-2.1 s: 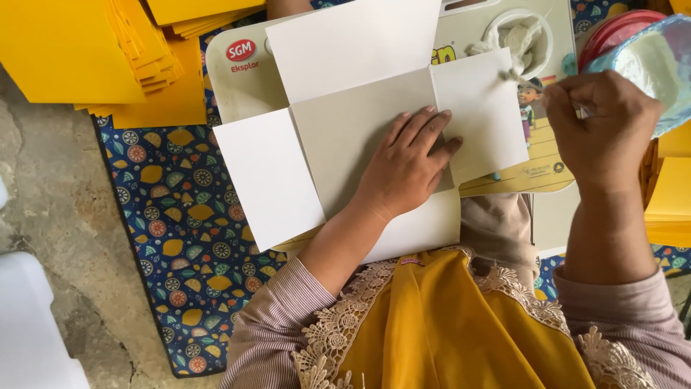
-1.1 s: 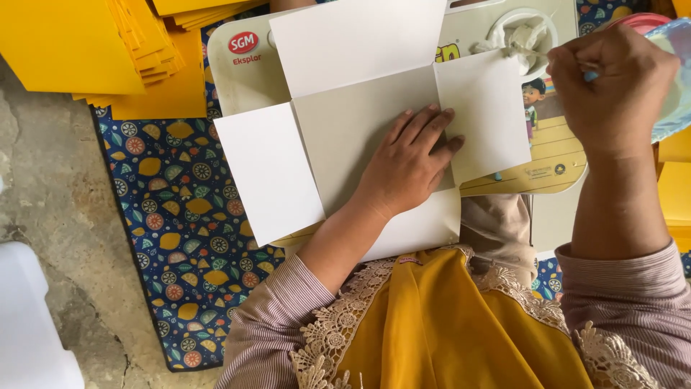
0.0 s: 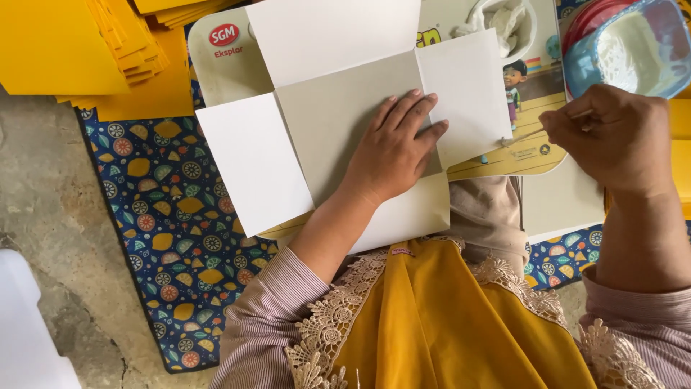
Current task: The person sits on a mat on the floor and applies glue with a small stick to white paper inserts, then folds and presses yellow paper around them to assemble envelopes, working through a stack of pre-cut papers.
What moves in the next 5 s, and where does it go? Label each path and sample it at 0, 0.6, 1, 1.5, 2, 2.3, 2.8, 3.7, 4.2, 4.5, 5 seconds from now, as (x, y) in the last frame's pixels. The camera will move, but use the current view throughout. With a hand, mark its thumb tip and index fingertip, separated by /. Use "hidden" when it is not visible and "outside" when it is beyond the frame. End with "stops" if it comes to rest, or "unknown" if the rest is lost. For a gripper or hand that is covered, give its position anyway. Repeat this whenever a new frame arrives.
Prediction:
small glue applicator stick: (534, 133) (540, 84) (531, 106) (528, 108) (511, 42) (521, 6) (444, 38) (479, 36) (453, 38) (531, 17) (482, 143)
right hand: (546, 115)/(565, 117) (561, 62)/(574, 78) (545, 90)/(560, 92) (542, 90)/(557, 93) (531, 7)/(546, 22) outside (456, 29)/(473, 29) (497, 18)/(512, 13) (466, 24)/(481, 24) outside (498, 139)/(513, 139)

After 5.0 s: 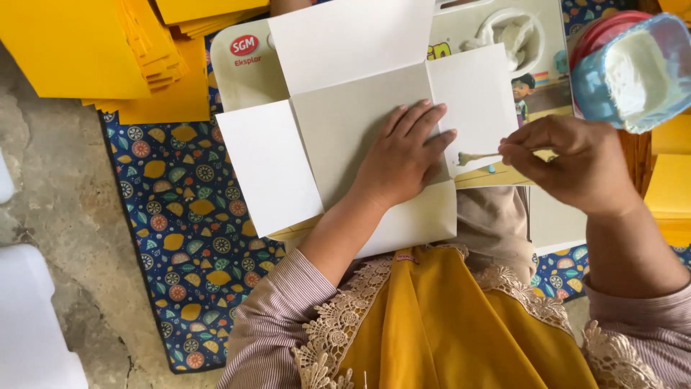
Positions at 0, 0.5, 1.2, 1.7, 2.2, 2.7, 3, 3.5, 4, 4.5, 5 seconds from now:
small glue applicator stick: (490, 155) (493, 157) (483, 172) (485, 172) (562, 143) (488, 165) (488, 166) (511, 163) (578, 145) (626, 175) (588, 146)
left hand: (439, 157)/(448, 133) (438, 157)/(448, 136) (440, 154)/(448, 134) (441, 154)/(450, 134) (441, 154)/(449, 135) (438, 154)/(449, 135) (439, 154)/(447, 134) (437, 154)/(447, 135) (439, 154)/(449, 135) (439, 157)/(430, 153) (415, 172)/(416, 133)
right hand: (506, 151)/(520, 151) (508, 153)/(528, 158) (494, 171)/(509, 178) (497, 170)/(513, 174) (579, 134)/(592, 138) (505, 161)/(516, 163) (501, 163)/(511, 160) (524, 159)/(539, 157) (600, 138)/(612, 140) (665, 189)/(677, 188) (585, 167)/(591, 173)

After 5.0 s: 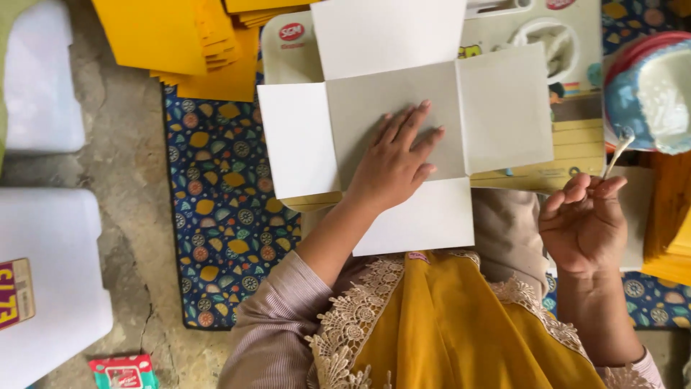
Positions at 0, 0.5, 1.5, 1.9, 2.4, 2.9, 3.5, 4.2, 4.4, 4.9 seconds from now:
small glue applicator stick: (613, 160) (646, 137) (620, 130) (610, 127) (602, 105) (472, 56) (422, 61) (399, 77) (375, 85) (359, 79)
left hand: (433, 165)/(438, 128) (438, 169)/(435, 127) (436, 170)/(432, 129) (435, 171)/(432, 128) (434, 172)/(432, 130) (415, 151)/(401, 96) (424, 156)/(422, 127) (428, 171)/(415, 118) (433, 170)/(419, 116) (439, 169)/(418, 115)
right hand: (608, 181)/(612, 187) (652, 157)/(625, 159) (615, 153)/(596, 139) (628, 143)/(600, 153) (617, 127)/(591, 139) (511, 79)/(487, 89) (459, 74)/(443, 85) (431, 79)/(430, 85) (406, 75)/(407, 83) (383, 60)/(388, 67)

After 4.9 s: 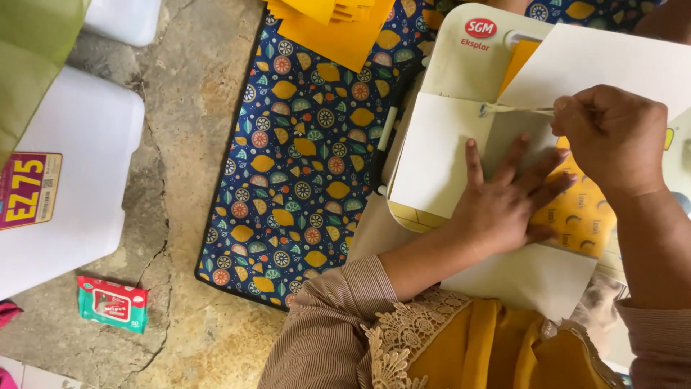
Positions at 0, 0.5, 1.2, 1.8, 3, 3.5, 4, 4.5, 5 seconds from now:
small glue applicator stick: (524, 109) (502, 104) (451, 95) (459, 102) outside outside outside outside (525, 131)
cross-shaped white and yellow paper with grey insert: (545, 178) (552, 173) (549, 174) (548, 174) (558, 210) (563, 212) (563, 211) (576, 201) (574, 200)
left hand: (558, 235)/(569, 174) (559, 235)/(571, 173) (554, 235)/(558, 178) (551, 233)/(558, 175) (557, 260)/(588, 204) (554, 263)/(576, 204) (554, 263)/(573, 204) (574, 259)/(594, 200) (572, 255)/(581, 199)
right hand: (569, 102)/(568, 111) (542, 97)/(541, 104) (484, 95)/(487, 93) (491, 100)/(488, 100) outside outside outside outside (569, 135)/(570, 132)

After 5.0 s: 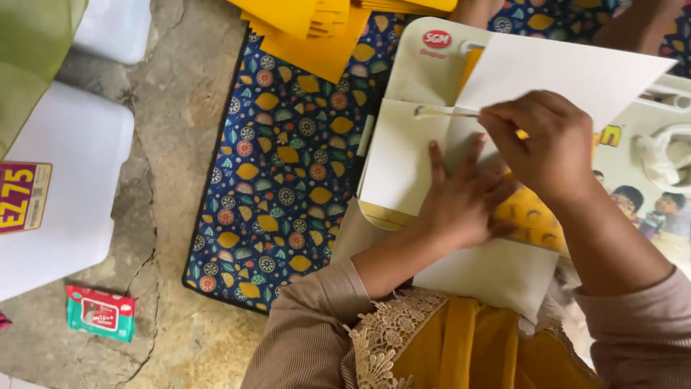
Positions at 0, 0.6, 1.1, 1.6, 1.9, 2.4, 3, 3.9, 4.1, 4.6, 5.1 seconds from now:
small glue applicator stick: (456, 113) (407, 98) (411, 99) (442, 101) (466, 97) (463, 97) (387, 94) (397, 157) (405, 115) (408, 141) (402, 191)
cross-shaped white and yellow paper with grey insert: (513, 178) (509, 167) (512, 170) (506, 164) (505, 163) (507, 160) (507, 158) (515, 152) (519, 153) (521, 159) (520, 152)
left hand: (516, 228)/(518, 176) (518, 225)/(520, 169) (518, 226)/(524, 169) (520, 221)/(524, 161) (520, 220)/(523, 160) (522, 219)/(524, 157) (520, 216)/(521, 156) (522, 199)/(499, 145) (522, 212)/(507, 152) (520, 180)/(500, 133) (519, 183)/(536, 146)
right hand: (492, 115)/(491, 112) (435, 90)/(435, 91) (439, 84)/(443, 88) (471, 83)/(475, 84) (498, 74)/(500, 82) (496, 75)/(496, 84) (410, 77)/(413, 81) (423, 153)/(425, 153) (434, 107)/(437, 121) (434, 144)/(442, 155) (435, 188)/(438, 187)

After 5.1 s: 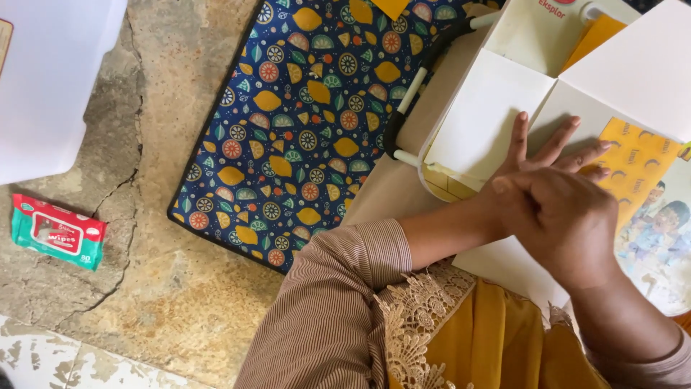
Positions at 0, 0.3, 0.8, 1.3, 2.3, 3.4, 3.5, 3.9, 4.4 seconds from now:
small glue applicator stick: (470, 177) (471, 154) (472, 127) (475, 124) (512, 172) (458, 154) (463, 151) (480, 166) (517, 177)
cross-shaped white and yellow paper with grey insert: (588, 170) (586, 169) (588, 172) (583, 171) (573, 163) (589, 174) (588, 172) (580, 162) (577, 159)
left hand: (577, 201)/(607, 168) (572, 193)/(572, 151) (574, 229)/(590, 172) (574, 229)/(590, 174) (560, 191)/(581, 161) (575, 209)/(568, 196) (571, 206)/(559, 206) (575, 192)/(573, 155) (573, 198)/(591, 149)
right hand: (511, 184)/(515, 183) (511, 140)/(519, 154) (509, 101)/(518, 112) (513, 99)/(524, 115) (543, 163)/(547, 164) (489, 148)/(482, 145) (497, 145)/(494, 145) (518, 167)/(515, 168) (557, 173)/(555, 179)

